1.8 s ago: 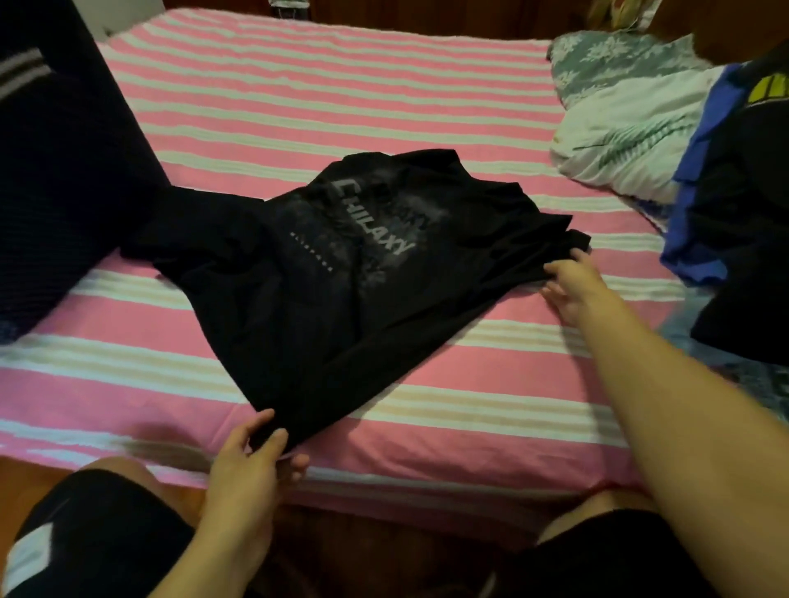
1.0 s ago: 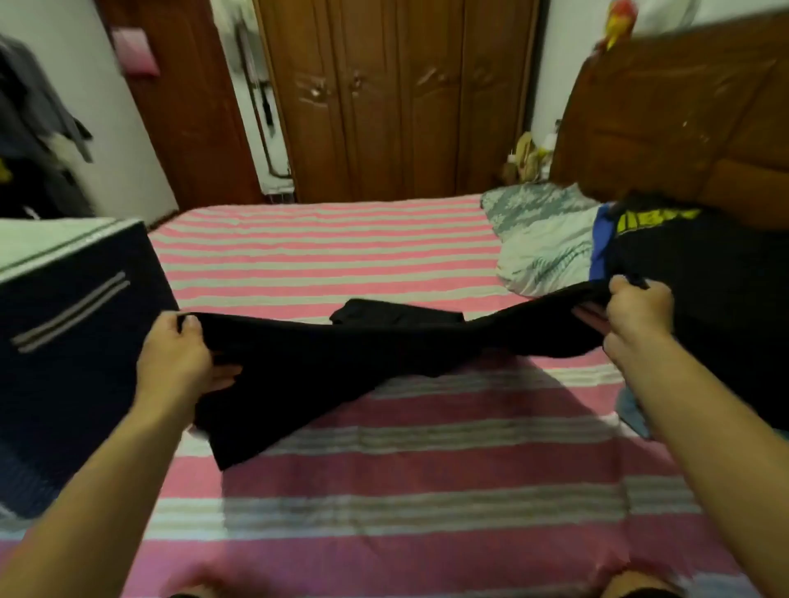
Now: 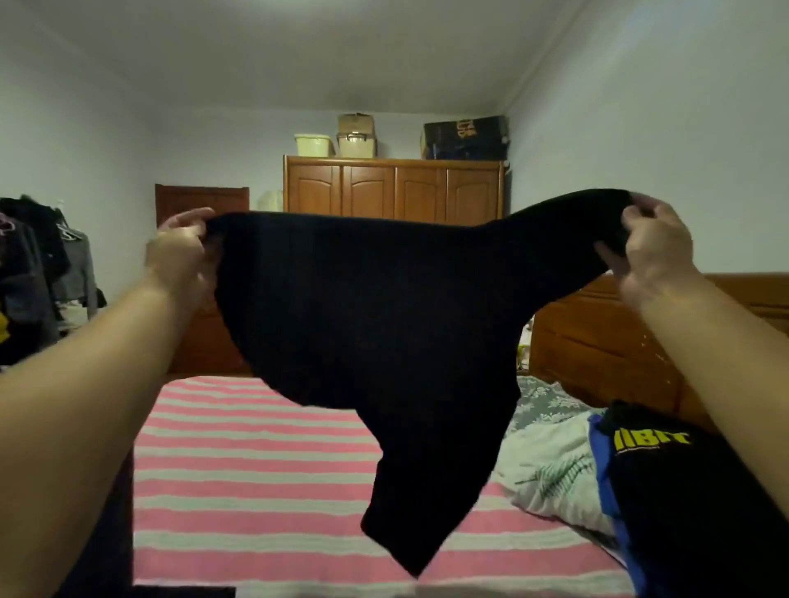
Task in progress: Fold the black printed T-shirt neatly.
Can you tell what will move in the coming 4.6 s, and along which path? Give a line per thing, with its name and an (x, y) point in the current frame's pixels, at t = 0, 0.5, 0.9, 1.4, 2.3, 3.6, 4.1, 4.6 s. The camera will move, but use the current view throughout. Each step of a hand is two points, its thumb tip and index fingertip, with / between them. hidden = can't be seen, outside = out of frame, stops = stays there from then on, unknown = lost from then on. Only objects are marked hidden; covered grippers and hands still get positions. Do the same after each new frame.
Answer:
black printed T-shirt: (401, 323) outside outside outside outside outside outside (394, 421)
left hand: (200, 233)/(210, 215) outside outside outside outside outside unknown
right hand: (632, 211)/(623, 194) outside outside outside outside outside unknown

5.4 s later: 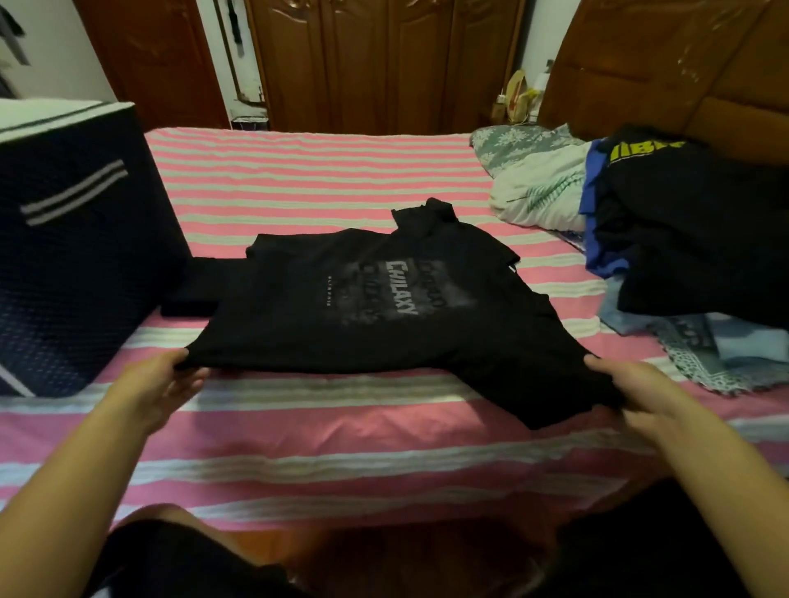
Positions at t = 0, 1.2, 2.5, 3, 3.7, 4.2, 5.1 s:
black printed T-shirt: (376, 302) (410, 317) (401, 321) (402, 322) (389, 320) (390, 319) (390, 299)
left hand: (182, 356)/(191, 357) (470, 426)/(465, 424) (442, 403)/(461, 395) (440, 414)/(436, 374) (218, 379)/(180, 388) (197, 391)/(193, 386) (198, 305)/(211, 298)
right hand: (579, 363)/(566, 366) (572, 383)/(576, 396) (564, 439)/(556, 442) (559, 397)/(568, 381) (517, 365)/(541, 341) (562, 419)/(556, 425) (536, 245)/(520, 248)

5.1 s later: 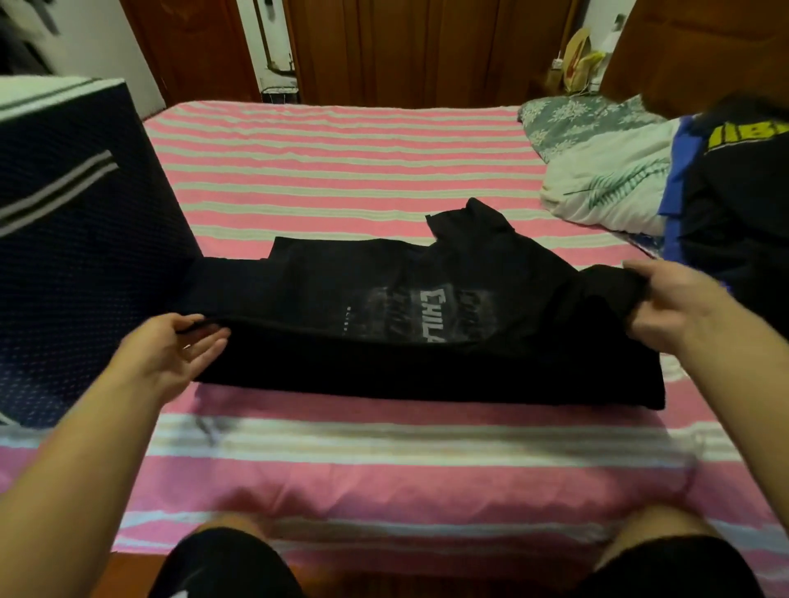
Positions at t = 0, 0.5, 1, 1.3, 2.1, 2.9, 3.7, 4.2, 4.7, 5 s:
black printed T-shirt: (419, 333) (414, 302) (418, 307) (425, 303) (434, 370) (425, 372) (434, 363) (432, 363) (431, 367) (438, 367)
left hand: (191, 330)/(206, 321) (248, 329)/(223, 306) (225, 340)/(226, 358) (202, 342)/(207, 354) (242, 373)/(240, 354) (394, 367)/(393, 351) (383, 352)/(377, 361) (412, 454)/(405, 427) (405, 439)/(402, 406) (293, 371)/(283, 364)
right hand: (617, 271)/(594, 274) (566, 320)/(581, 312) (615, 336)/(612, 336) (638, 342)/(644, 349) (580, 385)/(556, 334) (547, 312)/(560, 294) (591, 324)/(610, 333) (680, 402)/(696, 408) (749, 434)/(751, 414) (572, 338)/(570, 318)

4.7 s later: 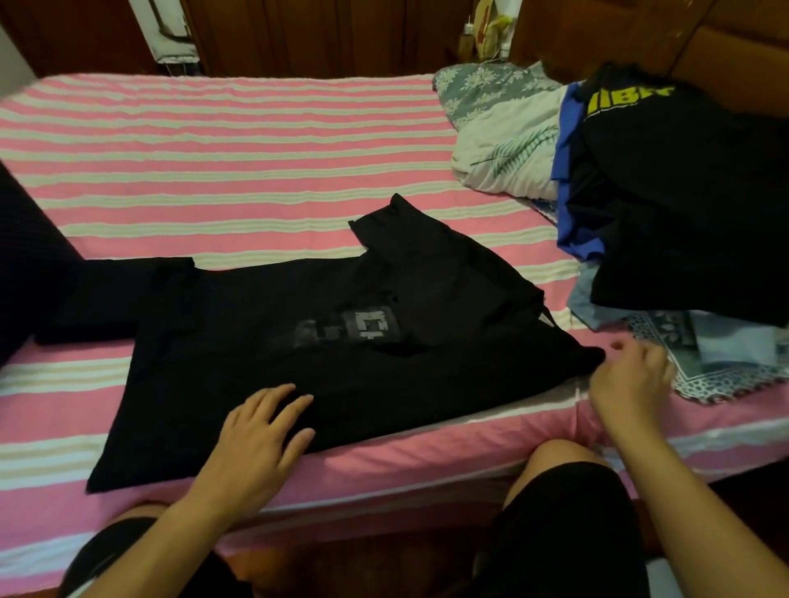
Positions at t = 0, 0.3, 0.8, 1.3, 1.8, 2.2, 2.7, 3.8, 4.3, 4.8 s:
black printed T-shirt: (345, 351) (348, 351) (350, 357) (371, 356) (345, 327) (335, 346) (327, 348) (346, 349) (346, 349) (337, 348)
left hand: (308, 429)/(311, 395) (195, 376)/(184, 370) (371, 297)/(370, 314) (395, 283)/(390, 287) (413, 319)/(422, 305) (396, 331)/(386, 316) (392, 330)/(381, 325) (468, 379)/(452, 336) (210, 368)/(195, 365) (226, 399)/(209, 362)
right hand: (614, 374)/(616, 356) (470, 308)/(470, 288) (457, 266)/(465, 259) (458, 267)/(470, 263) (526, 321)/(512, 301) (528, 343)/(537, 333) (538, 323)/(549, 307) (498, 338)/(507, 309) (429, 338)/(428, 317) (398, 349)/(406, 319)

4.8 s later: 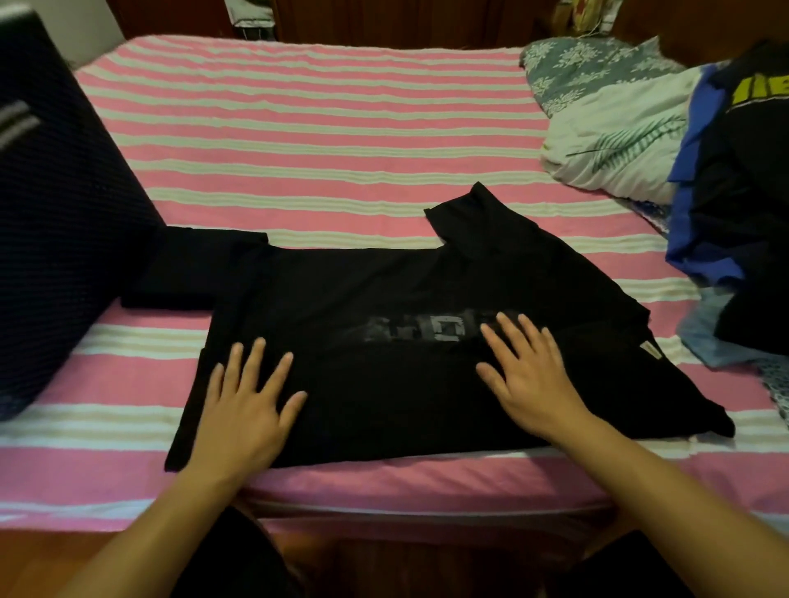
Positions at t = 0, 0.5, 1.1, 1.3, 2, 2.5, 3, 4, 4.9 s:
black printed T-shirt: (413, 351) (413, 354) (404, 334) (413, 326) (454, 393) (449, 411) (451, 415) (442, 391) (432, 392)
left hand: (298, 391)/(281, 349) (300, 315)/(289, 292) (300, 273)/(294, 253) (300, 275)/(288, 263) (265, 400)/(247, 390) (208, 430)/(222, 413) (163, 460)/(192, 425) (216, 342)/(197, 361) (233, 388)/(221, 361)
right hand: (482, 363)/(488, 327) (507, 256)/(506, 243) (462, 202)/(486, 202) (472, 178)/(479, 184) (694, 365)/(688, 361) (720, 434)/(703, 430) (664, 506)/(666, 511) (461, 386)/(468, 347) (450, 377)/(460, 334)

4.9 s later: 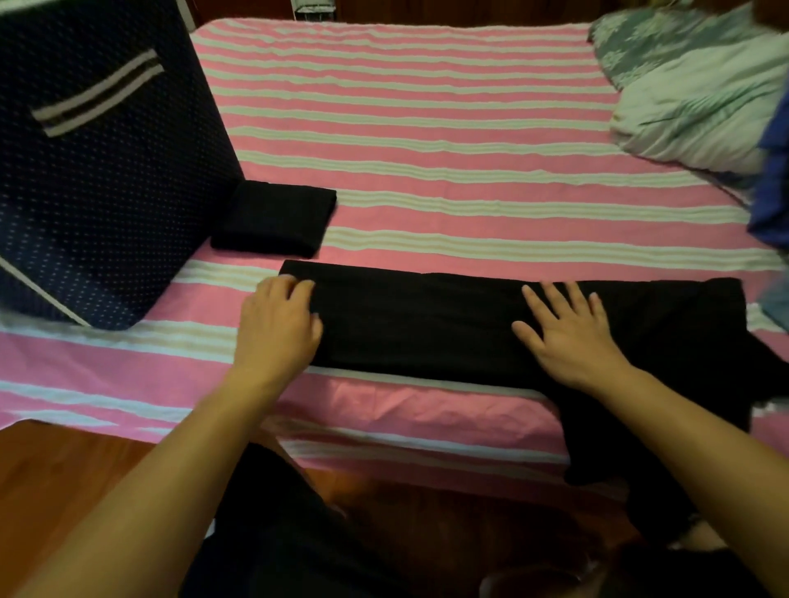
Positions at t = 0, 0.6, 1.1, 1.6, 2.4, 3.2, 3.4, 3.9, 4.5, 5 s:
black printed T-shirt: (499, 333) (485, 327) (497, 335) (493, 335) (503, 332) (493, 340) (484, 333) (469, 330) (485, 334) (486, 334)
left hand: (316, 314)/(304, 292) (379, 315)/(365, 284) (583, 407)/(575, 439) (591, 354)/(572, 341) (574, 417)/(585, 378) (554, 455)/(598, 428) (558, 349)/(573, 362) (552, 324)/(515, 306) (609, 316)/(601, 280) (582, 332)/(569, 299)
right hand: (517, 321)/(527, 285) (704, 360)/(717, 339) (731, 403)/(752, 429) (743, 390)/(783, 415) (753, 384)/(732, 368) (724, 445)/(678, 398) (712, 361)/(719, 383) (691, 349)/(705, 365) (658, 288)/(669, 282) (644, 315)/(652, 281)

